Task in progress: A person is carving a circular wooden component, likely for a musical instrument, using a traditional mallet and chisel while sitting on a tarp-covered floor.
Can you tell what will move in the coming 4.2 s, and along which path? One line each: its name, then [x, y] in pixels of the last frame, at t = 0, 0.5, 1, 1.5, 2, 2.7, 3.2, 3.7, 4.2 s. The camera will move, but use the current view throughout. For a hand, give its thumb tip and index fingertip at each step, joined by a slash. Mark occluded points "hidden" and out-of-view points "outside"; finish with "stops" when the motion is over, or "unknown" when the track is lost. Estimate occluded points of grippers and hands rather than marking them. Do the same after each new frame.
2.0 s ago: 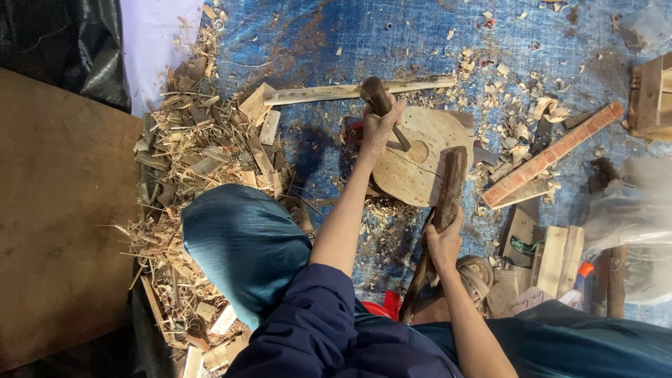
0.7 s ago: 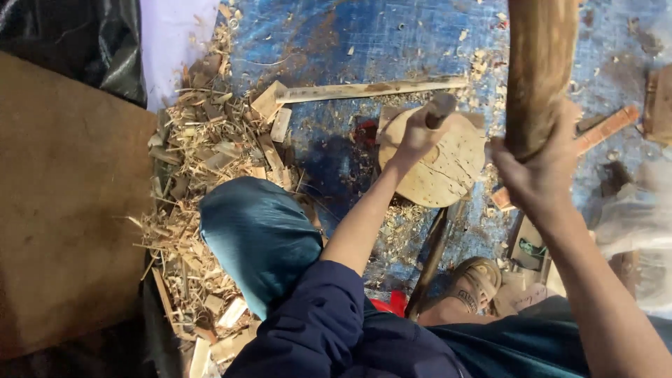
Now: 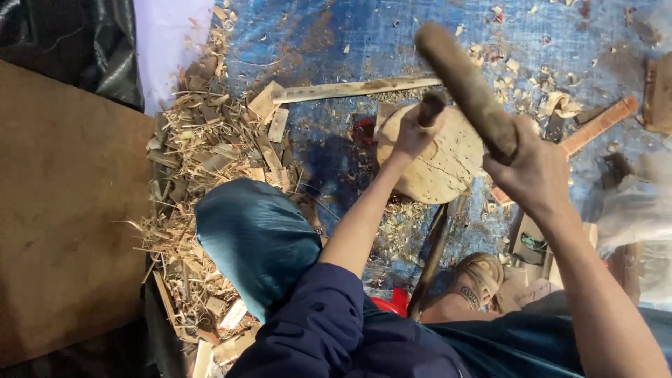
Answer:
wooden-handled chisel: [426, 119] [392, 116] [394, 110] [415, 105] [421, 112] [415, 109] [384, 128] [461, 186] [465, 169]
wooden club mallet: [479, 105] [471, 183] [462, 186] [507, 86] [521, 81] [474, 116] [472, 194] [478, 191] [556, 237]
left hand: [441, 122]/[435, 127] [408, 101]/[404, 110] [407, 85]/[400, 97] [435, 96]/[427, 104] [442, 104]/[436, 110] [435, 105]/[428, 109] [390, 103]/[391, 115] [494, 195]/[488, 195] [497, 170]/[485, 175]
right hand: [491, 160]/[503, 131] [452, 210]/[464, 198] [443, 212]/[458, 205] [488, 147]/[509, 129] [495, 139]/[514, 117] [457, 171]/[475, 158] [451, 217]/[462, 211] [447, 213]/[460, 215] [490, 229]/[519, 230]

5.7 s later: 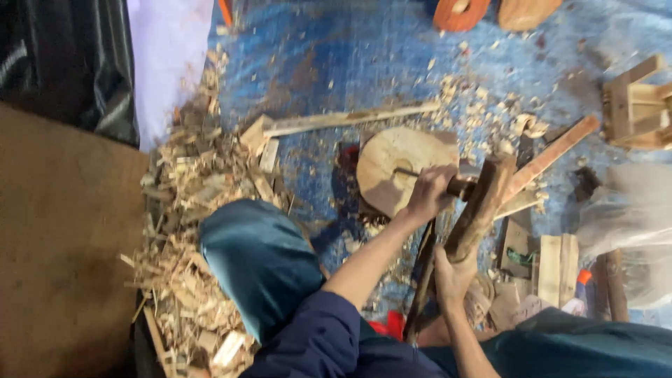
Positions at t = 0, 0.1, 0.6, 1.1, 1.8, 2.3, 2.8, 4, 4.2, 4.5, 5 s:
wooden-handled chisel: [436, 182] [436, 179] [432, 181] [434, 184] [433, 186] [435, 194] [438, 203] [441, 200] stops
wooden club mallet: [472, 220] [487, 215] [441, 215] [437, 219] stops
left hand: [462, 186]/[459, 182] [468, 181]/[457, 179] [454, 176]/[439, 184] [458, 186]/[443, 189] [456, 191]/[444, 196] [459, 216]/[454, 200] [465, 212]/[465, 213] [462, 224]/[470, 206] [464, 227]/[469, 205] [464, 228]/[471, 202] [465, 221]/[470, 204]
right hand: [439, 243]/[459, 233] [445, 240]/[457, 238] [418, 234]/[429, 235] [415, 242]/[427, 242] [416, 243]/[429, 240] [416, 242]/[429, 240] [413, 234]/[433, 233] stops

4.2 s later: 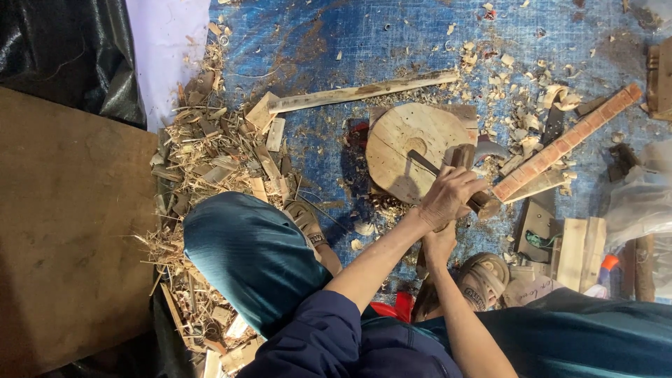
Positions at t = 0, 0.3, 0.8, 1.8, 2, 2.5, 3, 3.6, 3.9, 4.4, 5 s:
wooden-handled chisel: [454, 183] [453, 182] [453, 180] [452, 179] [452, 179] [454, 177] [453, 169] [445, 150] [447, 150] [448, 147] [448, 156]
wooden club mallet: [447, 208] [447, 207] [448, 207] [448, 206] [448, 206] [448, 206] [447, 210] [593, 230] [512, 178] [579, 222] [502, 189]
left hand: [478, 210]/[483, 188] [477, 211]/[486, 185] [478, 204]/[483, 187] [470, 202]/[483, 182] [472, 199]/[484, 180] [474, 197]/[488, 177] [478, 184]/[480, 173] [477, 148]/[466, 149] [462, 150]/[463, 149] [468, 149]/[475, 147] [469, 162]/[469, 153]
right hand: [422, 217]/[446, 214] [422, 218]/[445, 215] [423, 218]/[445, 216] [424, 219]/[444, 219] [424, 219]/[443, 219] [425, 219]/[443, 220] [429, 215]/[443, 220] [525, 218]/[562, 224] [476, 219]/[496, 212] [479, 213]/[500, 218] [459, 218]/[488, 208]

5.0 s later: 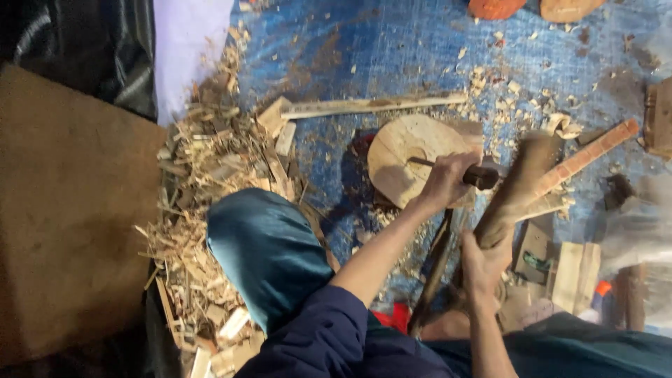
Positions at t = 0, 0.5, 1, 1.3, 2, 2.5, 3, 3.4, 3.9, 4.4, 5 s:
wooden-handled chisel: [455, 170] [451, 190] [447, 193] [418, 143] [403, 141] [445, 197] [444, 198] [446, 195] [447, 182] [446, 175] [441, 147]
wooden club mallet: [506, 205] [446, 223] [446, 224] [447, 220] [446, 220] [445, 223] [445, 224] [445, 223] [445, 224] [445, 221] [564, 205]
left hand: [475, 177]/[475, 169] [475, 201]/[477, 201] [469, 199]/[476, 201] [438, 136]/[436, 141] [427, 138]/[418, 142] [460, 197]/[468, 202] [464, 204]/[467, 206] [465, 199]/[468, 203] [465, 194]/[462, 190] [463, 179]/[457, 180] [459, 148]/[456, 147]
right hand: [463, 230]/[491, 223] [431, 240]/[442, 234] [427, 237]/[440, 236] [429, 239]/[441, 237] [428, 239]/[439, 237] [429, 241]/[439, 239] [429, 240]/[440, 239] [429, 240]/[439, 239] [429, 239]/[440, 238] [430, 232]/[443, 233] [487, 209]/[520, 202]

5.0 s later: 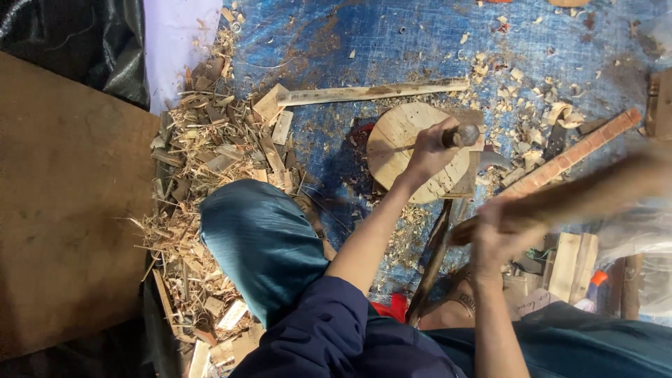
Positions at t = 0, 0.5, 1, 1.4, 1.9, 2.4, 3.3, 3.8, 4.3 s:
wooden-handled chisel: [442, 140] [445, 141] [445, 138] [449, 154] [445, 185] [389, 126] [386, 113] [376, 113] [405, 104]
wooden club mallet: [567, 200] [489, 175] [578, 182] [514, 192] [444, 210] [445, 207] [444, 207] [445, 198] [438, 91]
left hand: [461, 140]/[458, 139] [466, 145]/[459, 146] [465, 147]/[462, 139] [469, 162]/[469, 152] [466, 196]/[463, 199] [416, 116]/[409, 123] [402, 98]/[395, 107] [390, 92]/[386, 99] [419, 100]/[414, 101]
right hand: [489, 203]/[522, 196] [468, 213]/[486, 202] [498, 201]/[516, 207] [462, 213]/[479, 207] [429, 227]/[439, 223] [430, 227]/[441, 223] [429, 227]/[440, 224] [426, 222]/[440, 216] [461, 133]/[466, 112]

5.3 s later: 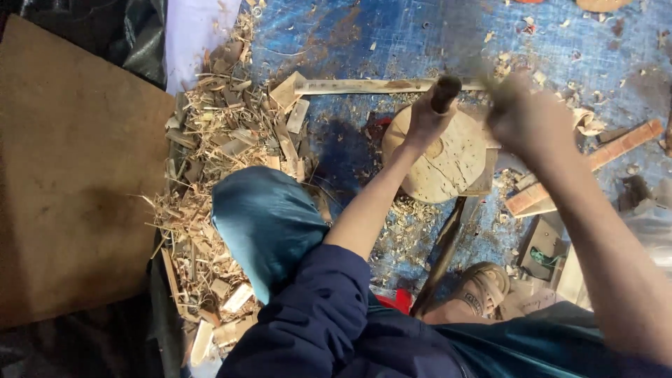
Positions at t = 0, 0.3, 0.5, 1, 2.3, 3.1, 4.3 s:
wooden-handled chisel: [438, 107] [438, 113] [440, 114] [392, 114] [460, 187] [462, 184] [464, 181]
wooden club mallet: [502, 92] [577, 68] [473, 94] [468, 199] [462, 202] stops
left hand: [453, 106]/[450, 105] [455, 108]/[453, 101] [454, 108]/[449, 109] [404, 100]/[400, 103] [485, 187]/[473, 192] [480, 191]/[478, 186] [486, 182]/[480, 185]
right hand: [513, 112]/[524, 73] [523, 88]/[547, 37] [481, 150]/[489, 130] [445, 223]/[456, 214] [445, 224]/[450, 221] stops

